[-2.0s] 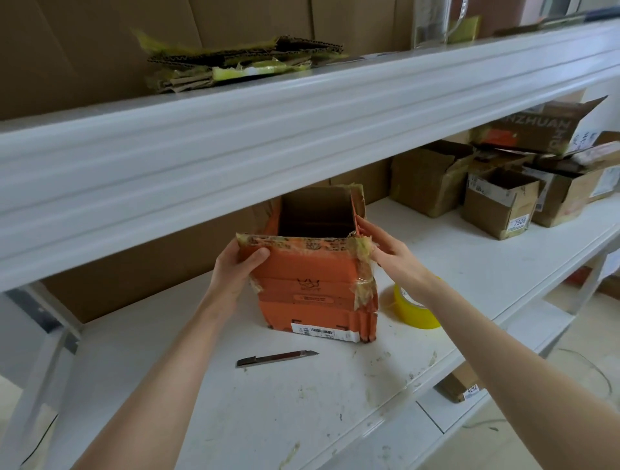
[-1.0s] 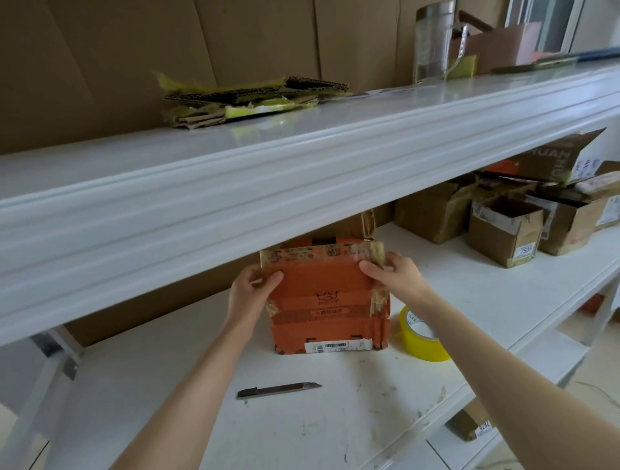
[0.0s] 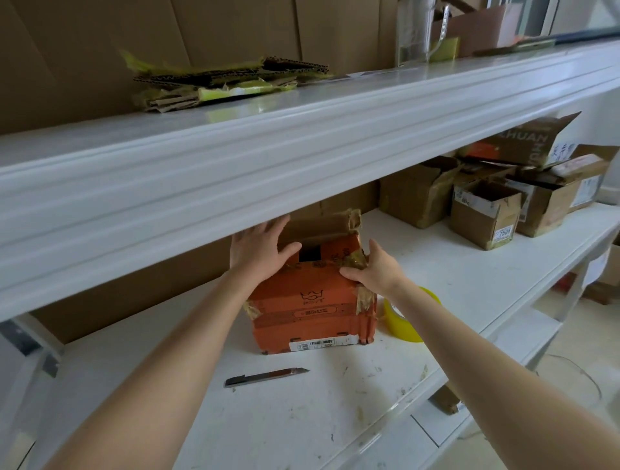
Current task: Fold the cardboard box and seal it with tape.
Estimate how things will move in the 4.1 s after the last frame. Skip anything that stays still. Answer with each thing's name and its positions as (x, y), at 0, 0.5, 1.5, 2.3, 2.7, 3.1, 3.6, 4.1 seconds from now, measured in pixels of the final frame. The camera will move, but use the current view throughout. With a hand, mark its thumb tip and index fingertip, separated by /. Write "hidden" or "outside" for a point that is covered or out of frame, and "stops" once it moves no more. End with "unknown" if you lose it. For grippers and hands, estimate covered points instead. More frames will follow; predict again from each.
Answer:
orange cardboard box: (310, 294) (312, 297) (299, 298) (318, 306) (304, 307) (306, 306) (322, 305) (320, 312)
yellow tape roll: (411, 316) (411, 316) (411, 316) (411, 316) (411, 316) (413, 315) (371, 249) (328, 260)
utility knife: (266, 376) (266, 376) (215, 387) (209, 384) stops
left hand: (301, 241)/(287, 216) (290, 272)/(278, 257) (203, 378)/(212, 375) (276, 277)/(255, 263) (317, 290)/(306, 267) (314, 308)/(294, 267) (320, 311)/(297, 264) (304, 263)/(297, 268)
right hand: (338, 267)/(364, 242) (340, 264)/(351, 242) (295, 290)/(328, 263) (330, 273)/(335, 259) (332, 267)/(334, 266) (411, 321)/(403, 309) (360, 221)/(373, 228) (303, 229)/(313, 232)

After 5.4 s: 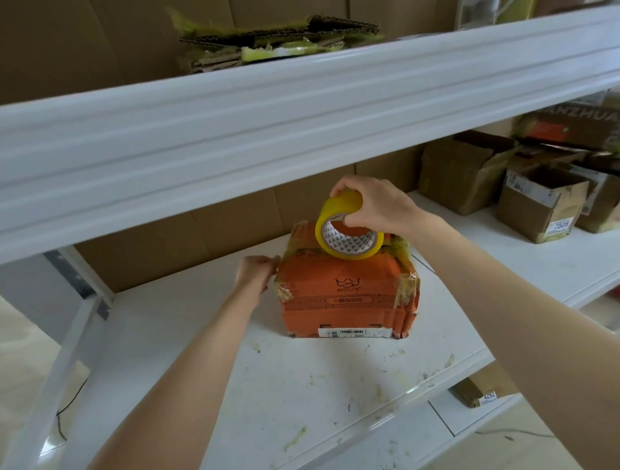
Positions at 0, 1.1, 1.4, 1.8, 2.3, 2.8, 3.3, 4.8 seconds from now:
orange cardboard box: (348, 286) (356, 281) (352, 278) (350, 277) (341, 275) (331, 275) (330, 273) (332, 266)
yellow tape roll: (349, 228) (429, 222) (423, 217) (476, 224) (466, 267) (441, 295) (418, 310) (433, 305)
utility knife: (231, 341) (231, 341) (231, 341) (231, 341) (231, 341) (231, 341) (231, 341) (405, 267)
left hand: (276, 256)/(281, 261) (360, 286)/(336, 234) (392, 294)/(354, 234) (383, 290)/(354, 237) (432, 275)/(389, 234) (373, 286)/(378, 241) (368, 287)/(350, 251) (380, 256)/(384, 250)
right hand: (342, 220)/(331, 198) (426, 202)/(390, 181) (418, 226)/(424, 197) (473, 212)/(439, 179) (434, 245)/(429, 235) (411, 256)/(412, 264) (397, 269)/(394, 264) (407, 258)/(404, 260)

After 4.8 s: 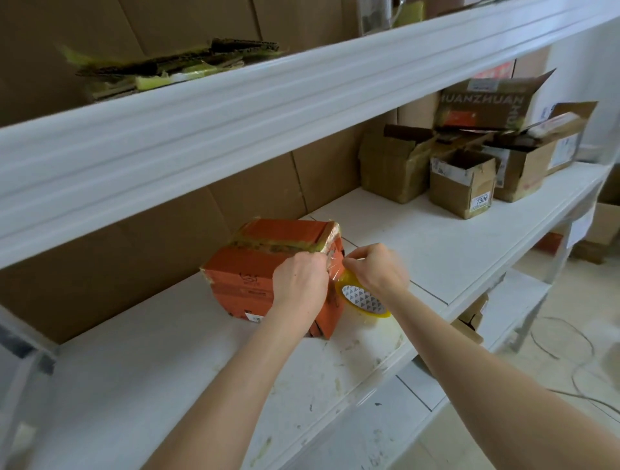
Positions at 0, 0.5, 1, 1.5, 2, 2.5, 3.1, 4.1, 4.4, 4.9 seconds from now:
orange cardboard box: (274, 276) (274, 276) (274, 276) (274, 276) (277, 273) (320, 269) (309, 267) (304, 270) stops
yellow tape roll: (364, 294) (368, 289) (381, 285) (360, 275) (371, 261) (373, 251) (367, 258) (383, 262) (377, 242) (361, 262)
utility knife: (327, 264) (319, 269) (308, 276) (208, 370) (208, 370) (208, 370) (243, 361) (219, 367) (209, 369) (209, 369)
left hand: (317, 256)/(322, 250) (310, 263)/(317, 267) (305, 281)/(306, 272) (265, 294)/(265, 291) (311, 256)/(308, 232) (319, 281)/(306, 251) (248, 352)/(240, 339) (297, 259)/(299, 239) (357, 209)/(350, 204) (297, 222)/(301, 227)
right hand: (347, 253)/(346, 255) (348, 253)/(346, 260) (374, 246)/(373, 252) (353, 237)/(356, 238) (371, 226)/(374, 226) (371, 220)/(373, 217) (368, 227)/(371, 224) (379, 229)/(380, 223) (365, 220)/(370, 199) (362, 269)/(373, 258)

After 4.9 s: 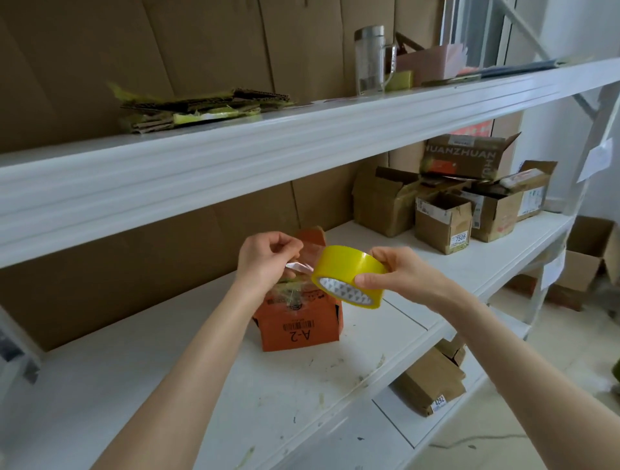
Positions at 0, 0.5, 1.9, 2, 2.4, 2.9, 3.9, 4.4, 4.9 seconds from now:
orange cardboard box: (298, 298) (298, 298) (298, 298) (298, 298) (298, 298) (275, 293) (280, 289) stops
yellow tape roll: (348, 277) (363, 287) (356, 276) (354, 277) (347, 275) (333, 295) (367, 316) (349, 322) (350, 330)
left hand: (295, 241)/(298, 246) (238, 271)/(242, 276) (232, 284)/(232, 281) (237, 286)/(237, 283) (248, 285)/(226, 272) (226, 280)/(231, 269) (279, 292)/(291, 279) (215, 333)/(210, 320) (208, 367)/(206, 366)
right hand: (348, 282)/(358, 276) (348, 282)/(356, 279) (346, 262)/(345, 261) (343, 262)/(343, 261) (339, 260)/(335, 260) (316, 281)/(316, 280) (347, 294)/(350, 291) (333, 293)/(330, 291) (338, 295)/(335, 299)

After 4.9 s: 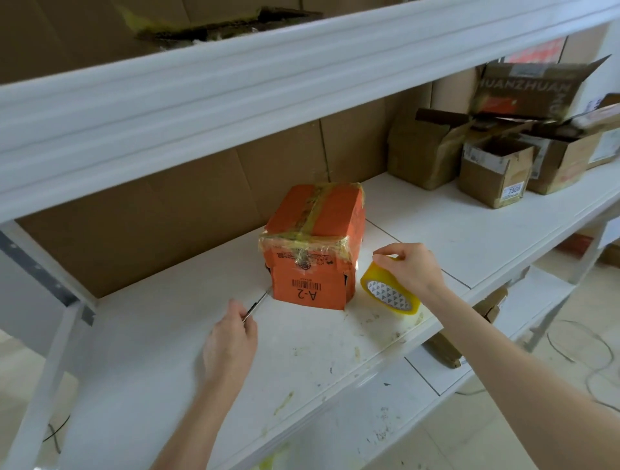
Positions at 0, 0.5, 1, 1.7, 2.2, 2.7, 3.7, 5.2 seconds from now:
yellow tape roll: (390, 288) (397, 285) (396, 282) (378, 269) (393, 266) (398, 255) (408, 264) (408, 264)
utility knife: (251, 310) (352, 264) (323, 283) (281, 311) stops
left hand: (245, 318)/(243, 317) (334, 277)/(348, 243) (336, 276)/(353, 252) (311, 281)/(315, 275) (382, 236)/(383, 233) (329, 220)/(332, 217) (305, 242)/(271, 221) (307, 220)/(279, 213)
right hand: (376, 251)/(373, 255) (381, 245)/(377, 251) (379, 246)/(373, 254) (374, 237)/(372, 237) (388, 239)/(383, 233) (394, 245)/(389, 231) (322, 241)/(348, 218) (323, 219)/(341, 206)

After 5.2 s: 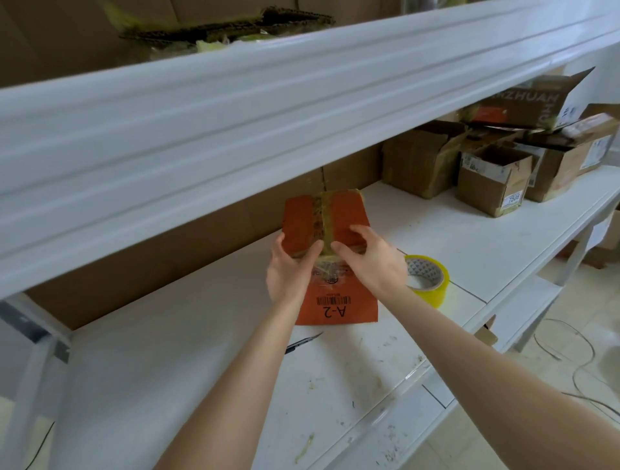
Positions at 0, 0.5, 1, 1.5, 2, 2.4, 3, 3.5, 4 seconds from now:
orange cardboard box: (329, 259) (329, 254) (306, 243) (322, 245) (338, 253) (344, 265) (344, 267) (359, 277) (359, 277)
yellow tape roll: (423, 281) (423, 281) (423, 281) (423, 281) (423, 281) (423, 281) (419, 281) (422, 222) (393, 233)
left hand: (317, 238)/(283, 229) (283, 243)/(282, 237) (284, 252)/(261, 225) (273, 235)/(250, 215) (303, 239)/(283, 227) (294, 252)/(284, 237) (328, 267)/(337, 248) (375, 221)/(342, 181) (340, 194)/(349, 202)
right hand: (335, 236)/(351, 221) (356, 252)/(361, 222) (366, 213)/(384, 200) (335, 244)/(333, 247) (356, 250)/(361, 228) (362, 264)/(368, 241) (416, 298)/(407, 282) (429, 234)/(423, 221) (406, 246)/(395, 241)

